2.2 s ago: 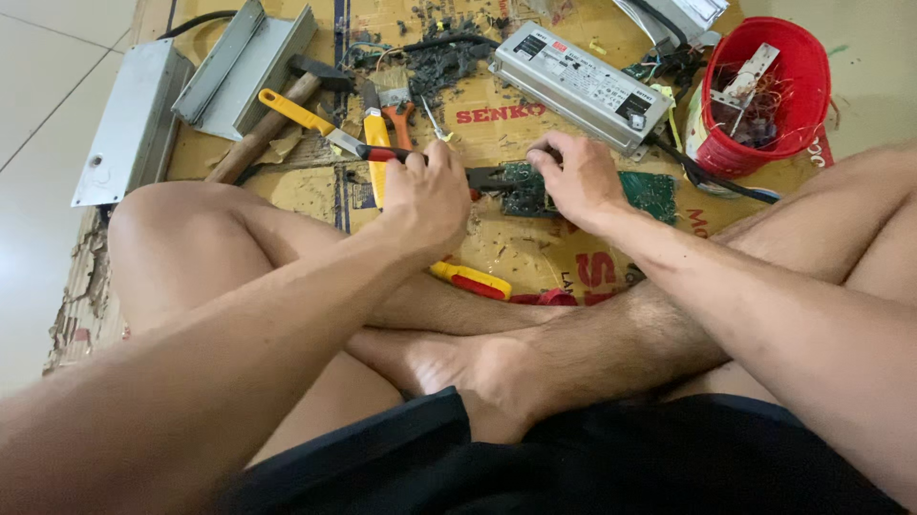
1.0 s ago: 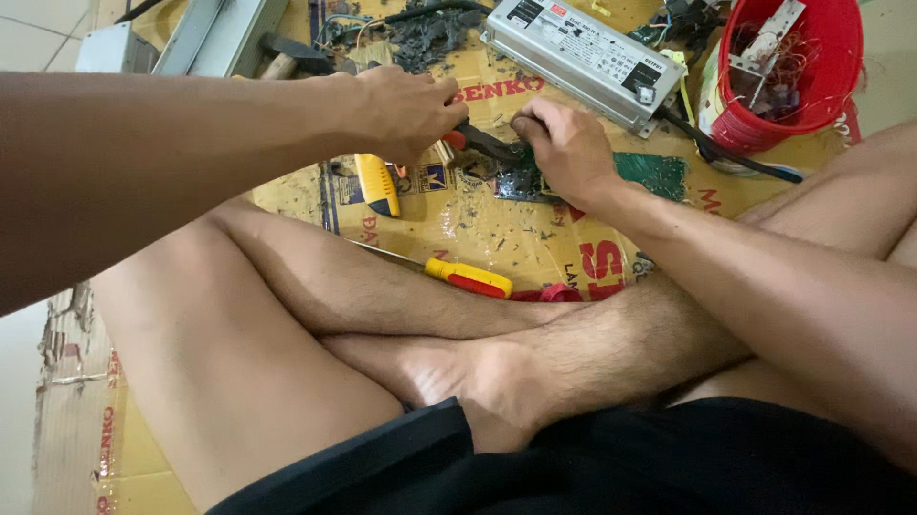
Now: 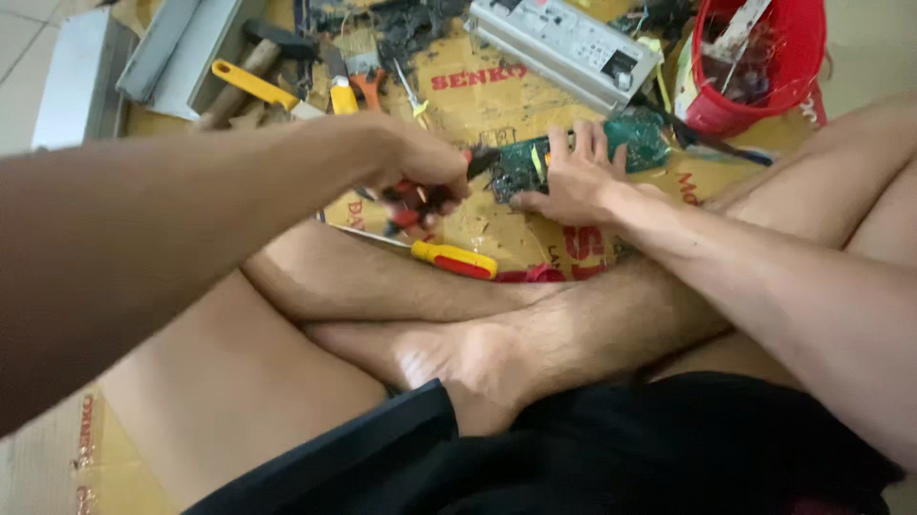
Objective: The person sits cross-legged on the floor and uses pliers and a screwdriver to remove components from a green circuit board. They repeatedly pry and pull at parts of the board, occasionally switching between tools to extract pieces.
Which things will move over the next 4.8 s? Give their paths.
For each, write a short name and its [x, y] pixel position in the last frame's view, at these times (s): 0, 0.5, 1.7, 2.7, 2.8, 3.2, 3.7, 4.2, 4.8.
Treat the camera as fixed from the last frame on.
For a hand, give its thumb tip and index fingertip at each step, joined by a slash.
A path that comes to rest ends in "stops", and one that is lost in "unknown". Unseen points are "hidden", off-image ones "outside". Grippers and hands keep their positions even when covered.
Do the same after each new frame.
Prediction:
red and black pliers: [437, 189] [474, 223] [460, 222] [493, 223] [502, 240] [501, 229] [502, 221] [506, 202] [467, 171]
left hand: [465, 194]/[454, 209] [506, 197]/[510, 205] [496, 202]/[494, 218] [516, 205]/[510, 208] [522, 204]/[520, 212] [514, 185]/[506, 195] [499, 166]/[499, 181] [486, 159]/[492, 174] [451, 196]/[443, 193]
right hand: [508, 201]/[550, 142] [510, 198]/[547, 141] [514, 201]/[547, 141] [504, 197]/[547, 141] [503, 187]/[548, 140] [543, 196]/[551, 143] [528, 173]/[543, 135] [559, 141]/[550, 133] [503, 190]/[544, 125]

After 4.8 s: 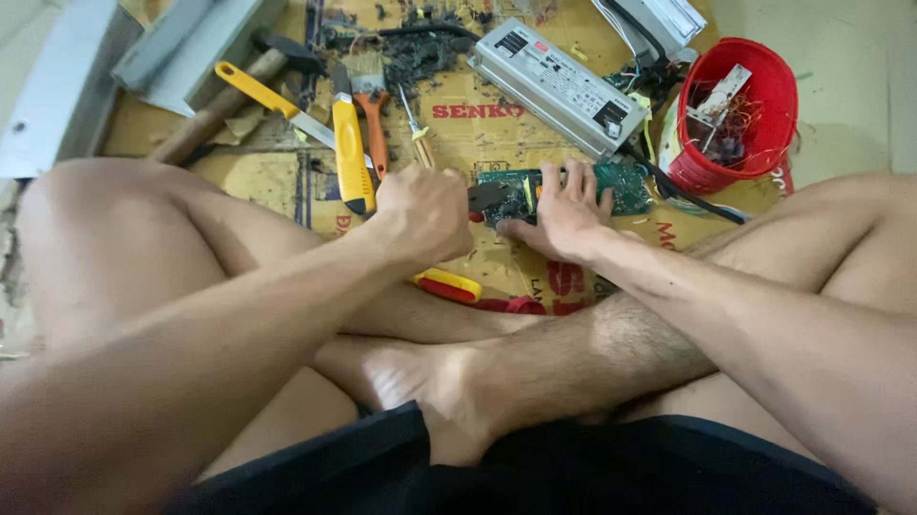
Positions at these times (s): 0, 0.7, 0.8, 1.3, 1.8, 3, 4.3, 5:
red and black pliers: [466, 202] [425, 224] [424, 228] [406, 190] [419, 204] [405, 184] stops
green circuit board: [563, 192] [566, 203] [563, 203] [559, 203] [565, 209] [562, 207] [561, 218] [556, 219]
small amber-handled screwdriver: [418, 134] [418, 134] [418, 134] [418, 134] [418, 134] [418, 134] [441, 229] [451, 237]
left hand: [447, 223]/[439, 220] [402, 231]/[405, 216] [402, 235]/[408, 213] [388, 218]/[386, 191] [410, 228]/[399, 199] [470, 262]/[435, 258] [439, 226]/[430, 238] [452, 233]/[446, 240]
right hand: [497, 224]/[542, 167] [502, 185]/[518, 179] [506, 179]/[518, 179] [505, 199]/[519, 184] [508, 220]/[519, 194] [504, 247]/[541, 177] [498, 261]/[536, 194] [490, 263]/[534, 192]

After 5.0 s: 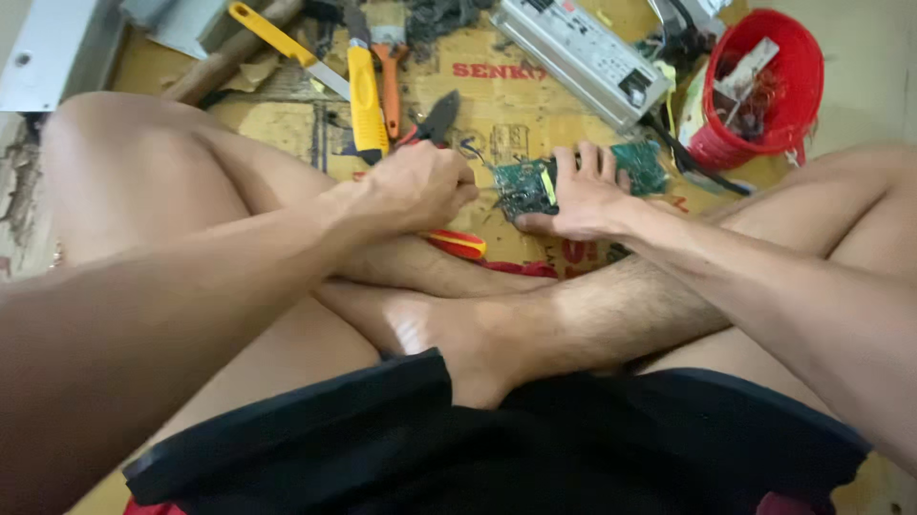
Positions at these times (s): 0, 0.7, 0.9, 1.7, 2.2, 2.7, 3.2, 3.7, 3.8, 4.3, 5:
small amber-handled screwdriver: [473, 190] [474, 189] [497, 188] [510, 194] [518, 198] [500, 194] [503, 197] [508, 198] hidden hidden hidden
left hand: [474, 186]/[467, 195] [467, 189]/[475, 203] [484, 183]/[495, 190] [493, 168]/[485, 172] [496, 192]/[506, 198] [483, 190]/[498, 191] [487, 202]/[492, 194] [486, 197]/[494, 197] [489, 192]/[486, 199] [485, 195]/[483, 204] [481, 207]/[482, 210]
right hand: [509, 221]/[556, 151] [510, 211]/[557, 151] [513, 214]/[556, 153] [521, 212]/[560, 154] [522, 213]/[557, 156] [517, 212]/[557, 157] [518, 211]/[556, 154] [520, 210]/[557, 153] [519, 194]/[557, 149] [517, 198]/[561, 152] [515, 211]/[561, 153]

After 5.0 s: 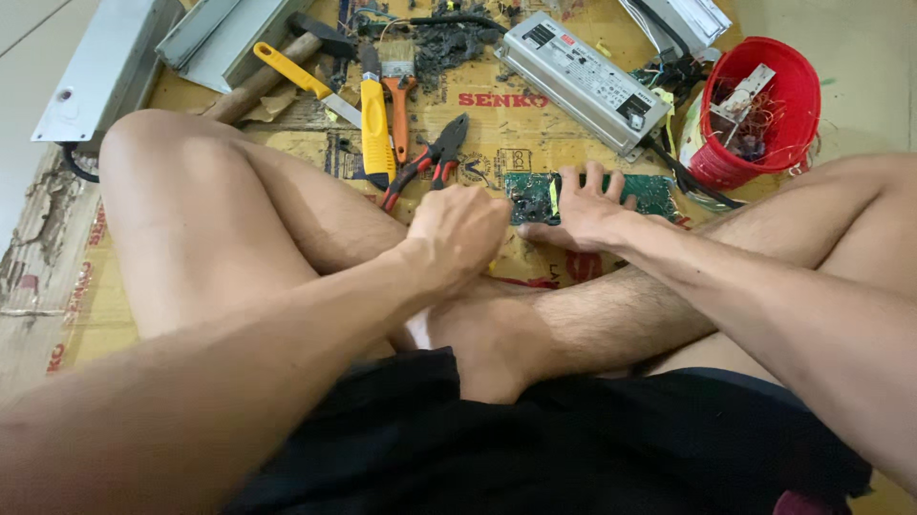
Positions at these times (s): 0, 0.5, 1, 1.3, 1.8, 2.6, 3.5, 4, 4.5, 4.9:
small amber-handled screwdriver: hidden [487, 198] [498, 200] [498, 198] [497, 194] [479, 216] [489, 214] [492, 218] [511, 218] [500, 211]
left hand: [483, 229]/[483, 232] [458, 201]/[458, 202] [496, 207]/[467, 210] [490, 188]/[483, 206] [497, 185]/[495, 208] [476, 214]/[483, 222] [482, 212]/[494, 216] [486, 218]/[479, 216] [501, 216]/[487, 220] [495, 215]/[487, 223]
right hand: [517, 233]/[560, 177] [512, 236]/[561, 176] [517, 239]/[562, 172] [522, 236]/[563, 175] [518, 233]/[564, 170] [553, 231]/[578, 169] [556, 229]/[580, 179] [554, 228]/[580, 192] stops

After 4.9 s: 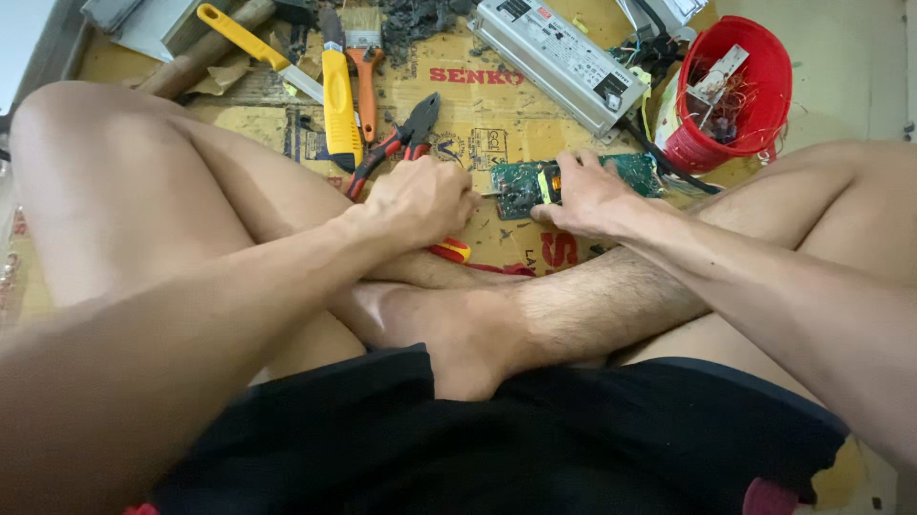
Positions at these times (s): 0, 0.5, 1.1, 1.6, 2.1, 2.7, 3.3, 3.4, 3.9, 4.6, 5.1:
red and black pliers: [404, 137] [404, 137] [423, 124] [420, 115] [438, 144] [463, 151] [463, 164] [471, 181] [472, 195] [436, 149] [463, 143]
left hand: [470, 201]/[462, 209] [477, 197]/[475, 205] [429, 168]/[425, 164] [399, 152]/[384, 117] [415, 144]/[419, 114] [438, 157]/[440, 122] [440, 179]/[418, 166] [451, 205]/[426, 202] [487, 209]/[483, 212] [407, 160]/[408, 130] [447, 145]/[454, 120]
right hand: [536, 212]/[560, 174] [536, 211]/[561, 169] [543, 204]/[566, 158] [500, 192]/[515, 153] [545, 223]/[550, 161] [547, 202]/[554, 163] [541, 195]/[548, 165] [538, 196]/[547, 167] [532, 214]/[546, 169] [529, 205]/[550, 157] [528, 207]/[550, 152]

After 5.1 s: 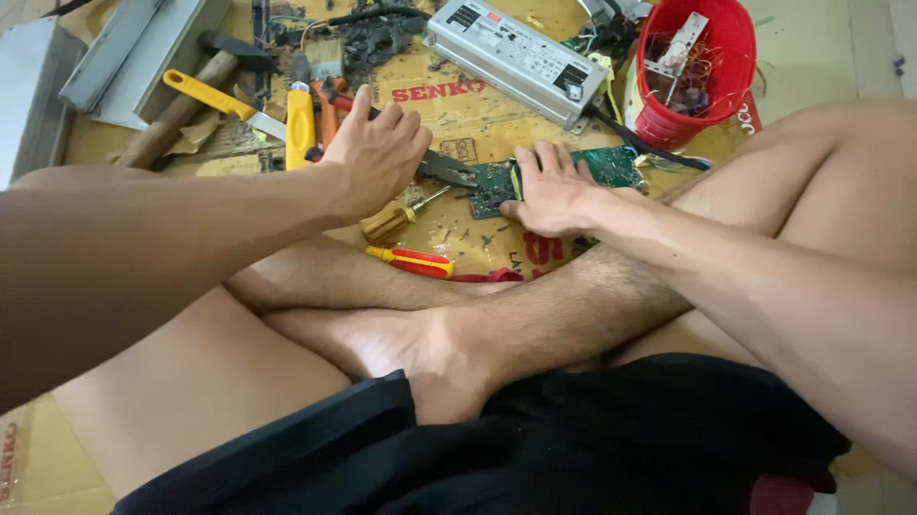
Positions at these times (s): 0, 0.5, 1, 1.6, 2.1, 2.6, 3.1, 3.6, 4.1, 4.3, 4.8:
red and black pliers: [420, 157] [409, 213] [446, 209] [464, 181] [482, 201] [403, 150] [416, 160] [422, 169] [420, 206] [442, 212] [469, 201]
green circuit board: [555, 179] [555, 175] [549, 170] [560, 163] [554, 157] [553, 166] [554, 165] [554, 167] [554, 163] [552, 162] [556, 154]
left hand: [411, 160]/[416, 134] [442, 226]/[433, 229] [475, 182]/[472, 186] [462, 155]/[462, 155] [489, 178]/[482, 174] [385, 144]/[381, 151] [404, 175]/[393, 158] [413, 182]/[396, 178] [459, 205]/[455, 207] [477, 185]/[478, 193] [489, 154]/[493, 161]
right hand: [501, 206]/[517, 149] [498, 201]/[518, 155] [495, 195]/[518, 149] [500, 180]/[523, 143] [502, 176]/[525, 137] [500, 186]/[523, 138] [501, 183]/[524, 140] [500, 184]/[525, 139] [498, 182]/[524, 141] stops

